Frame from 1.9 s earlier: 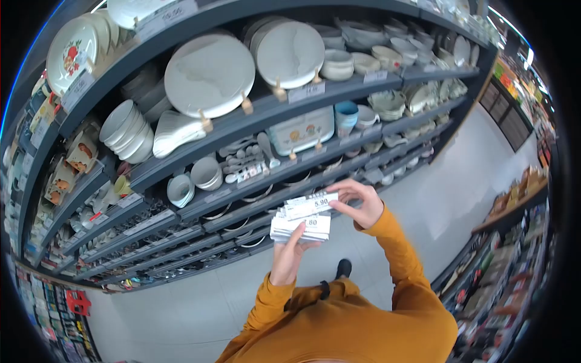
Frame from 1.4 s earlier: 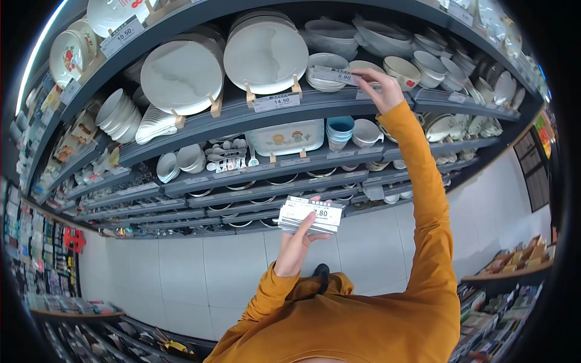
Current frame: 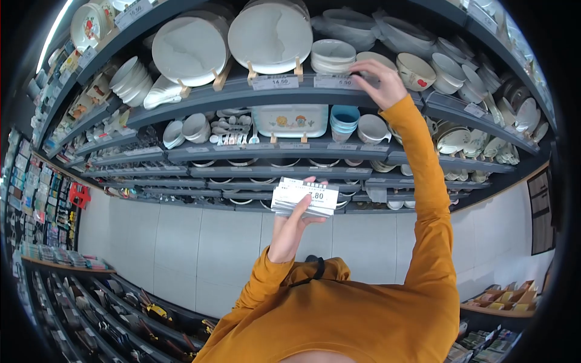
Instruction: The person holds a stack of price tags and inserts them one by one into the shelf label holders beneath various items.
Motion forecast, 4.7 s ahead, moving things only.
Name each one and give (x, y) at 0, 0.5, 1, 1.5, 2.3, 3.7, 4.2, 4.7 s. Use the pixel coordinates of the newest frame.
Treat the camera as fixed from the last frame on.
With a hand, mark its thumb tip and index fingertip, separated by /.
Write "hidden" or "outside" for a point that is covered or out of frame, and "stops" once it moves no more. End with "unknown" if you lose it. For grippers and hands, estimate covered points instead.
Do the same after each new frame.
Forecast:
stack of price tags: (304, 198) (306, 201) (312, 205) (268, 203) (177, 198) (366, 253) (409, 239) (429, 198)
7.80 price tag: (307, 193) (312, 193) (321, 195) (280, 193) (185, 190) (386, 238) (424, 227) (442, 190)
4.50 price tag: hidden hidden hidden hidden hidden (370, 254) (412, 240) (432, 198)
left hand: (308, 197)/(310, 178) (313, 199)/(316, 182) (319, 205)/(325, 194) (272, 202)/(279, 191) (177, 197)/(186, 190) (376, 255)/(379, 239) (413, 243)/(418, 232) (433, 199)/(437, 192)
right hand: (357, 81)/(354, 73) (342, 191)/(340, 176) (349, 198)/(348, 183) (303, 194)/(300, 180) (191, 194)/(188, 181) (408, 251)/(412, 238) (442, 241)/(447, 229) (458, 205)/(462, 193)

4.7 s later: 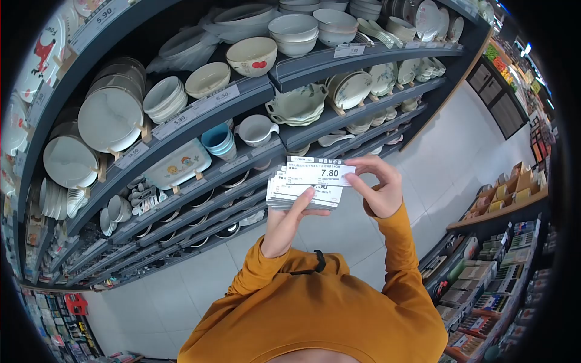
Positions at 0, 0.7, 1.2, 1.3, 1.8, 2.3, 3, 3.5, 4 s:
stack of price tags: (303, 191) (375, 176) (378, 187) (378, 188) (380, 176) (386, 178) (394, 178) (376, 202) (280, 312)
7.80 price tag: (320, 172) (354, 70) (305, 45) (310, 48) (310, 60) stops
4.50 price tag: (308, 190) (376, 172) (378, 183) (377, 184) (380, 172) (385, 163) (394, 166) (376, 190) (282, 301)
left hand: (308, 192)/(315, 177) (380, 171)/(373, 159) (384, 182)/(370, 169) (385, 184)/(371, 169) (389, 173)/(371, 157) (391, 169)/(383, 159) (400, 171)/(393, 163) (383, 198)/(373, 185) (268, 316)/(279, 295)
right hand: (349, 179)/(347, 163) (383, 75)/(380, 68) (332, 41)/(326, 36) (334, 41)/(328, 37) (336, 49)/(328, 45) (402, 153)/(395, 145) (408, 162)/(406, 153) (391, 186)/(391, 178) (302, 295)/(304, 286)

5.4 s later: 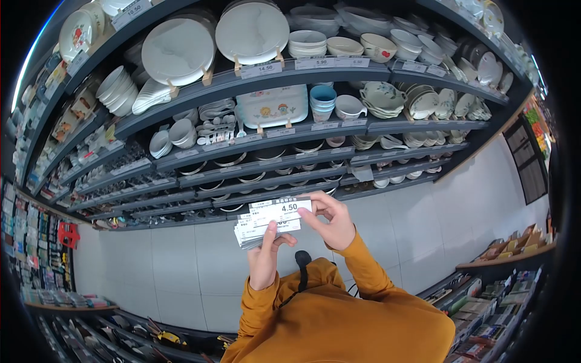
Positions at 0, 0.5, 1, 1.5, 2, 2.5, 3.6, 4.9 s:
stack of price tags: (267, 229) (224, 266) (180, 300) (212, 307) (399, 306) (463, 259) (476, 138) (489, 132)
4.50 price tag: (281, 210) (238, 252) (197, 286) (231, 293) (407, 292) (464, 252) (478, 88) (463, 80)
11.80 price tag: (271, 224) (251, 254) (232, 283) (216, 308) (401, 308) (464, 261) (477, 137) (489, 128)
left hand: (271, 226)/(279, 216) (229, 267)/(238, 259) (184, 301)/(192, 294) (219, 311)/(228, 306) (406, 309)/(410, 303) (468, 261)/(468, 258) (479, 139)/(474, 132) (491, 130)/(486, 125)
right hand: (300, 215)/(296, 201) (248, 271)/(247, 252) (201, 308)/(202, 292) (239, 322)/(242, 304) (428, 312)/(437, 296) (479, 267)/(486, 254) (488, 94)/(487, 90) (493, 127)/(490, 122)

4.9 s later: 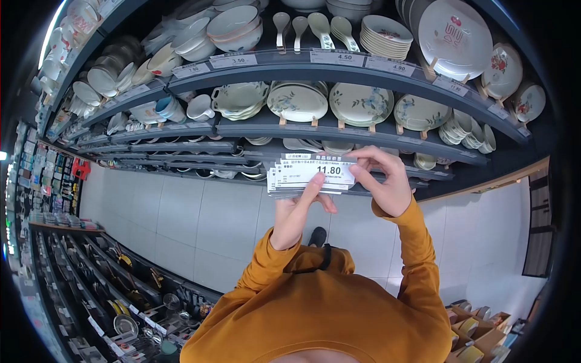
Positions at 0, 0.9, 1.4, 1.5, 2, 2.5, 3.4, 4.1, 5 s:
stack of price tags: (307, 179) (258, 191) (161, 226) (145, 230) (117, 230) (128, 217) (148, 190) (136, 231) (143, 271)
11.80 price tag: (318, 170) (268, 183) (163, 219) (146, 223) (117, 224) (129, 210) (150, 182) (133, 217) (134, 263)
4.50 price tag: hidden hidden hidden hidden hidden hidden hidden (137, 229) (143, 270)
left hand: (317, 177)/(322, 162) (268, 189)/(275, 185) (162, 229)/(172, 223) (144, 233)/(153, 227) (116, 232)/(122, 228) (128, 218)/(135, 216) (149, 191)/(157, 187) (136, 233)/(144, 225) (142, 276)/(152, 265)
right hand: (350, 171)/(346, 157) (292, 189)/(286, 168) (171, 226)/(167, 210) (152, 232)/(148, 217) (122, 233)/(119, 219) (136, 220)/(133, 205) (158, 189)/(155, 173) (142, 228)/(140, 212) (143, 278)/(140, 265)

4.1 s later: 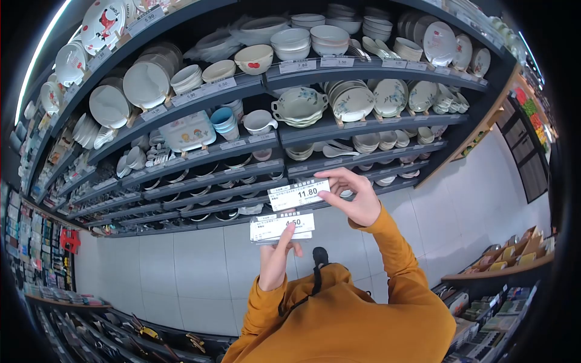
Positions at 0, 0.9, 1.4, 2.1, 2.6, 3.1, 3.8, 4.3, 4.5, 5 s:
stack of price tags: (282, 227) (298, 284) (401, 250) (431, 209) (438, 144) (457, 141) (472, 142) (475, 137) (475, 135) (477, 128)
11.80 price tag: (299, 193) (331, 232) (424, 208) (469, 174) (459, 146) (457, 117) (443, 115) stops
4.50 price tag: (283, 223) (298, 281) (402, 247) (432, 207) (439, 143) (457, 139) (471, 140) (474, 135) (475, 133) (477, 126)
left hand: (290, 225)/(292, 215) (304, 288)/(309, 269) (408, 253)/(405, 238) (437, 209)/(433, 203) (442, 145)/(441, 145) (460, 140)/(458, 143) (474, 140)/(471, 143) (477, 135)/(475, 137) (478, 133)/(475, 136) (479, 127)/(477, 129)
right hand: (324, 197)/(318, 177) (360, 250)/(361, 226) (455, 216)/(455, 197) (488, 178)/(487, 165) (472, 148)/(471, 144) (467, 117)/(465, 115) (454, 111)/(451, 110) stops

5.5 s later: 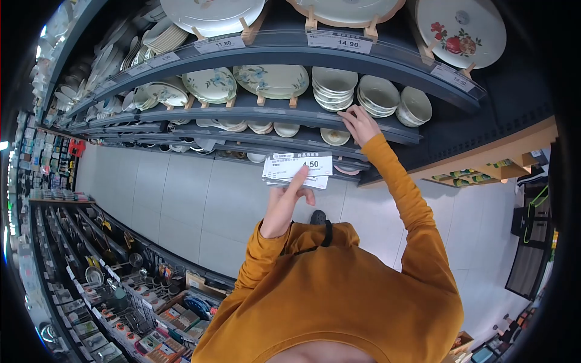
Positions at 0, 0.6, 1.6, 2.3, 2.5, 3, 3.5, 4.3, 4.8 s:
stack of price tags: (297, 170) (306, 179) (143, 232) (98, 224) (89, 205) (80, 181) (72, 183) (68, 175) (73, 149)
4.50 price tag: (300, 165) (317, 171) (137, 209) (80, 194) (75, 177) (72, 159) (65, 166) (62, 161) (70, 135)
left hand: (303, 170)/(310, 169) (318, 177)/(322, 175) (141, 232)/(148, 221) (95, 224)/(100, 215) (87, 205)/(92, 196) (78, 181)/(83, 174) (70, 184)/(74, 178) (67, 175)/(70, 169) (71, 149)/(75, 144)
right hand: (347, 121)/(344, 116) (337, 179)/(337, 162) (143, 215)/(141, 201) (83, 196)/(80, 186) (77, 178)/(75, 169) (73, 161)/(73, 152) (65, 169)/(65, 161) (61, 163)/(61, 155) (70, 137)/(70, 129)

